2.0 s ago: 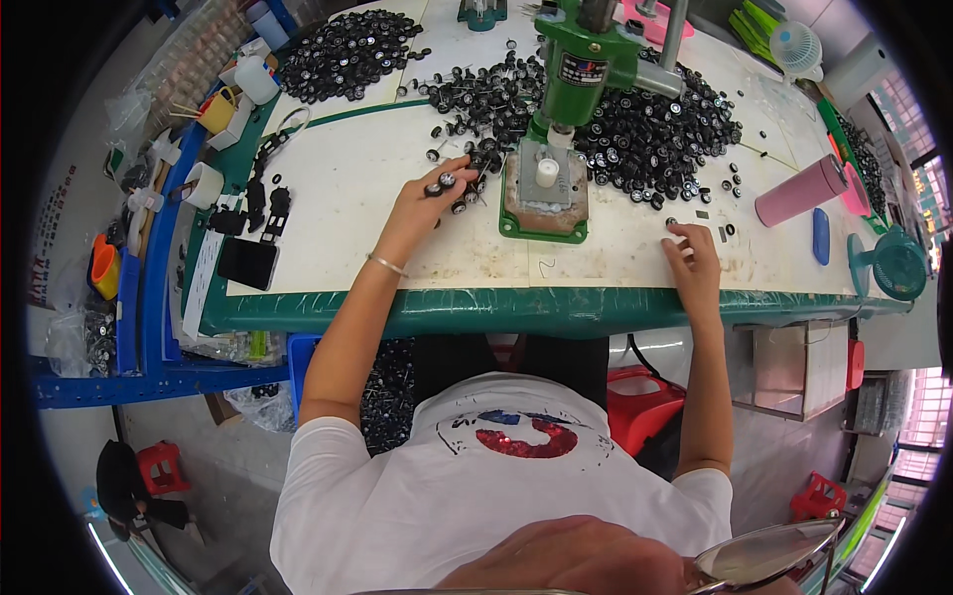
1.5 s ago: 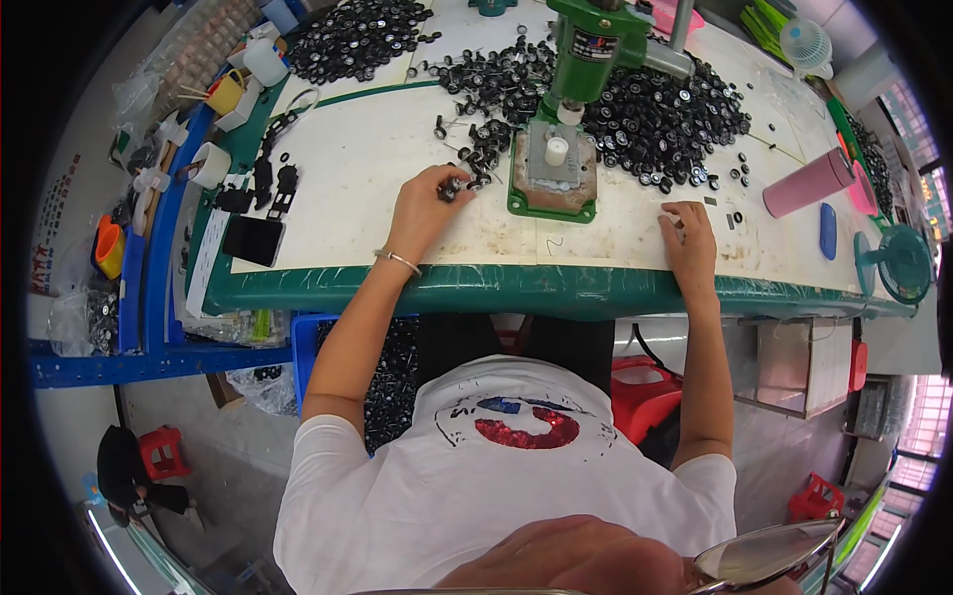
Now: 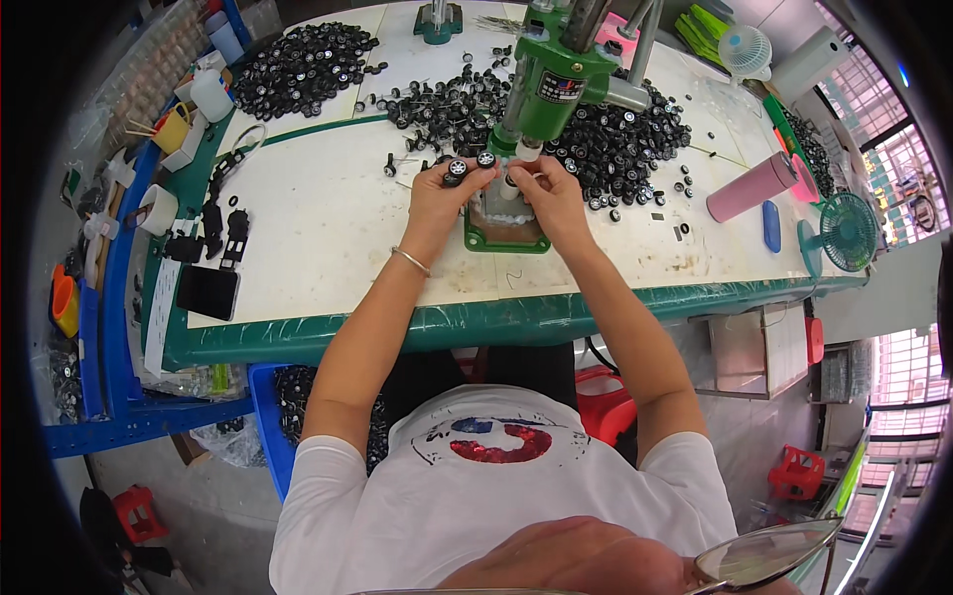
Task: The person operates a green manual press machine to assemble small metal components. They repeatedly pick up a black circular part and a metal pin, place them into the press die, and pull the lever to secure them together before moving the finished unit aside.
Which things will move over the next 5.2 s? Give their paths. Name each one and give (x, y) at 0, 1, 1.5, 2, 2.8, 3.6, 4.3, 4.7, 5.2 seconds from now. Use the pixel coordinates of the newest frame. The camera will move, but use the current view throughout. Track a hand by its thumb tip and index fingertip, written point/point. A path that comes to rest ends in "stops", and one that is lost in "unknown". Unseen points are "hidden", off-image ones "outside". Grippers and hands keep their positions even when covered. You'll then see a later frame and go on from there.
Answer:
metal press lever: (646, 40) (656, 36) (708, 43) (653, 61) (649, 64) (651, 67) (649, 73) stops
bunch of black wheels on metal pins: (459, 170) (504, 164) (496, 164) (487, 165) (489, 167) stops
left hand: (488, 172)/(487, 168) (533, 171)/(527, 164) (524, 173)/(522, 166) (520, 173)/(519, 161) stops
right hand: (514, 173)/(515, 170) outside (734, 6)/(725, 43) outside/(704, 7) outside/(702, 3) outside/(706, 18) outside/(701, 6) outside/(698, 6) outside/(706, 5)

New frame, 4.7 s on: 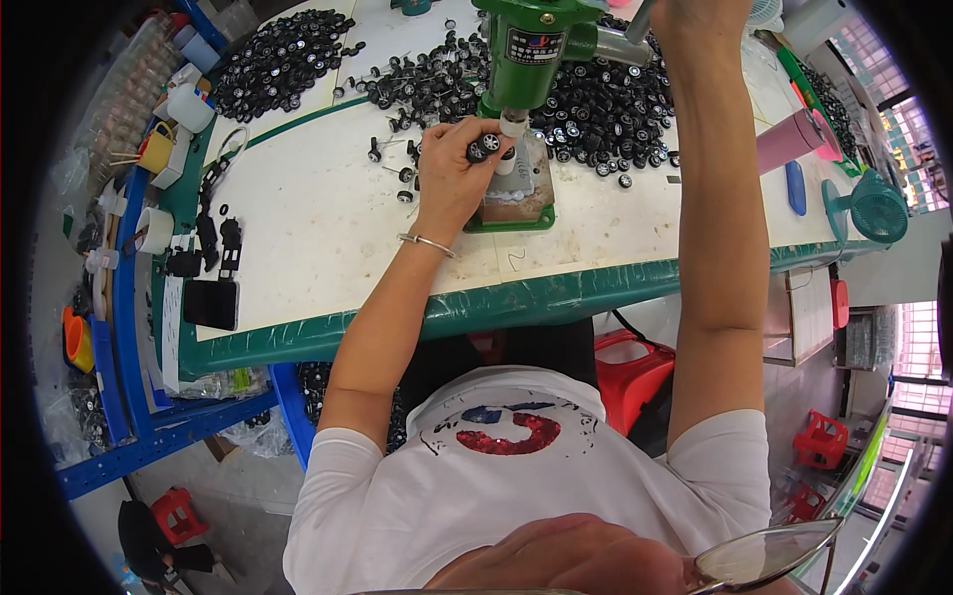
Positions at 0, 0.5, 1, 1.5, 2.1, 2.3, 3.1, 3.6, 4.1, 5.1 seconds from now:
metal press lever: (642, 18) (641, 19) (636, 25) (644, 34) (637, 33) (638, 34) (640, 37) (636, 33) hidden hidden

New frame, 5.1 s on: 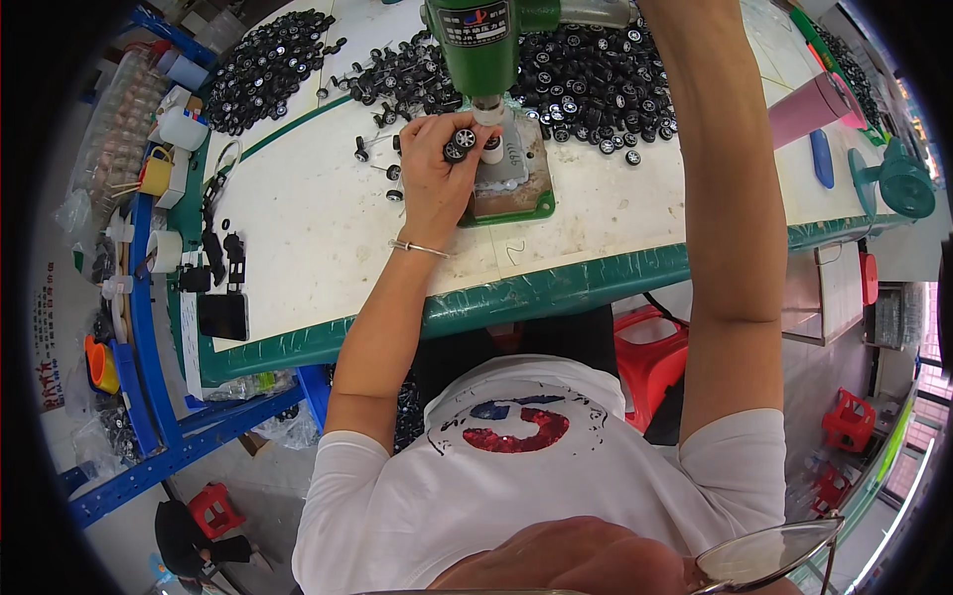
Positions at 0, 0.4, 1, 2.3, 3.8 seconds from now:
bunch of black wheels on metal pins: (460, 143) (462, 145) (441, 147) (314, 315) hidden
left hand: (487, 134)/(476, 129) (489, 135)/(475, 128) (475, 131)/(471, 121) (346, 324)/(340, 312) (388, 194)/(386, 187)

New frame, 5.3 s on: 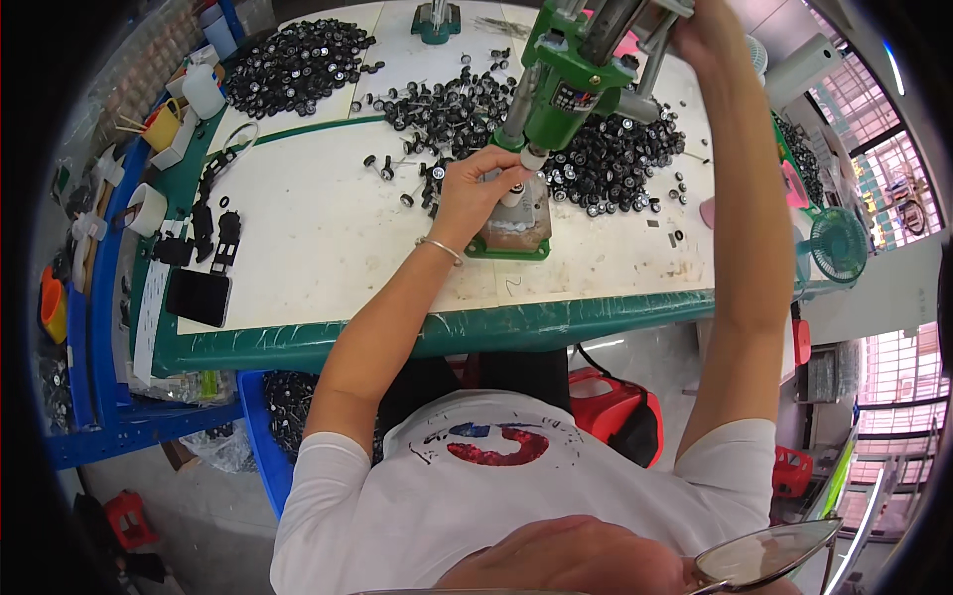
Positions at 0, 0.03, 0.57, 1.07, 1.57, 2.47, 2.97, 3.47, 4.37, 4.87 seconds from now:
metal press lever: (658, 48) (656, 49) (654, 75) (659, 90) (669, 103) (652, 61) stops
bunch of black wheels on metal pins: (514, 167) (511, 169) (503, 174) (506, 175) (504, 176) (485, 156) (346, 162) (381, 159) (482, 168) (483, 170)
small black wheel: hidden hidden hidden hidden hidden hidden (598, 208) (533, 185) (510, 188) (510, 188)
left hand: (519, 174)/(519, 166) (523, 175)/(523, 167) (516, 177)/(518, 165) (514, 180)/(516, 167) (513, 181)/(514, 169) (492, 169)/(491, 160) (367, 167)/(345, 178) (420, 161)/(418, 154) (520, 175)/(518, 167) (520, 176)/(518, 167)
right hand: outside outside outside outside/(733, 4) outside/(758, 36) outside (589, 215)/(595, 206) (539, 183)/(533, 177) (634, 90)/(616, 84) outside

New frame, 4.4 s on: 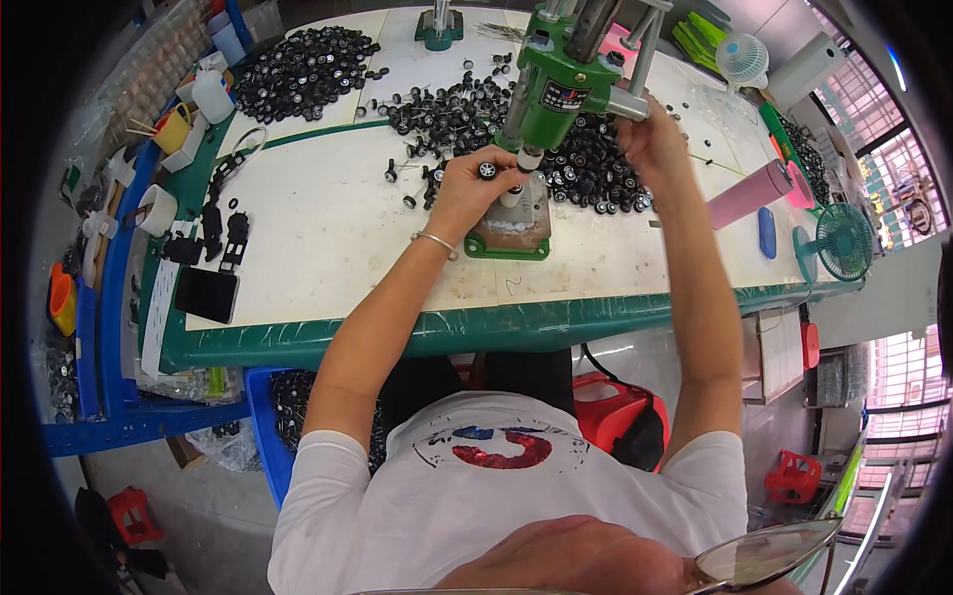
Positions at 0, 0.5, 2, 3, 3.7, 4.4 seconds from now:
bunch of black wheels on metal pins: (487, 170) (487, 172) (451, 156) (379, 183) (447, 165) (479, 167)
small black wheel: hidden hidden hidden (600, 207) (513, 185) (512, 190)
left hand: (525, 176)/(522, 169) (524, 178)/(522, 168) (480, 149)/(481, 144) (403, 187)/(402, 184) (485, 171)/(484, 167) (521, 176)/(517, 168)
right hand: (636, 91)/(619, 86) outside outside (582, 210)/(596, 201) (508, 200)/(509, 181) outside/(645, 2)

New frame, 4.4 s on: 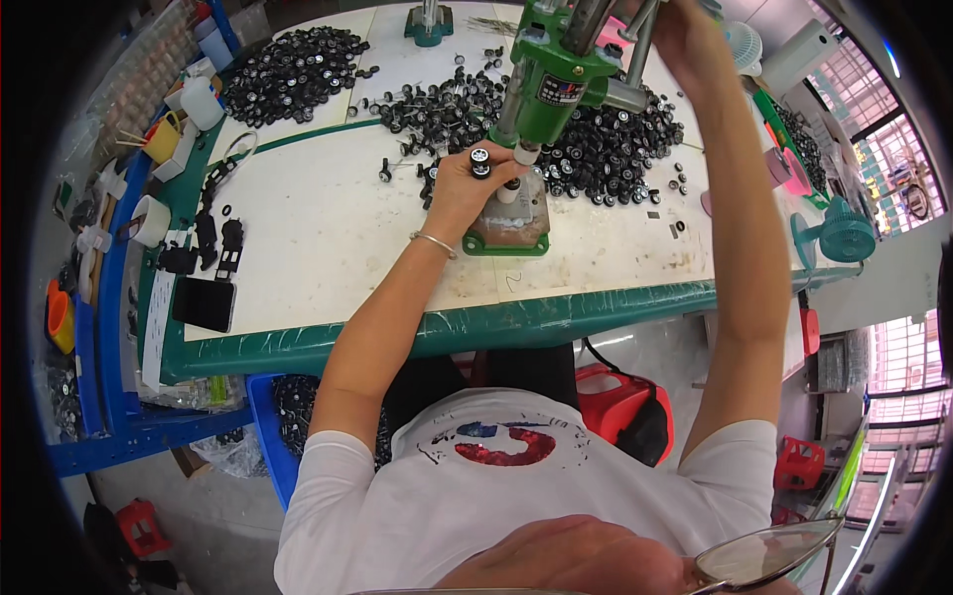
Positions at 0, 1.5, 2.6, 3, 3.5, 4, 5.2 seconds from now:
metal press lever: (643, 42) (655, 67) (655, 45) (640, 52) stops
bunch of black wheels on metal pins: (479, 162) (483, 164) (459, 148) (366, 164) (369, 168) (400, 179) (491, 157)
small black wheel: hidden hidden hidden hidden (577, 190) (588, 190) (516, 184)
left hand: (522, 171)/(518, 162) (523, 173)/(519, 163) (484, 137)/(485, 135) (387, 173)/(377, 162) (395, 172)/(387, 176) (424, 168)/(432, 152) (523, 170)/(516, 160)
right hand: outside outside outside (666, 22)/(648, 31) (573, 199)/(572, 184) (591, 197)/(587, 182) (671, 33)/(642, 24)

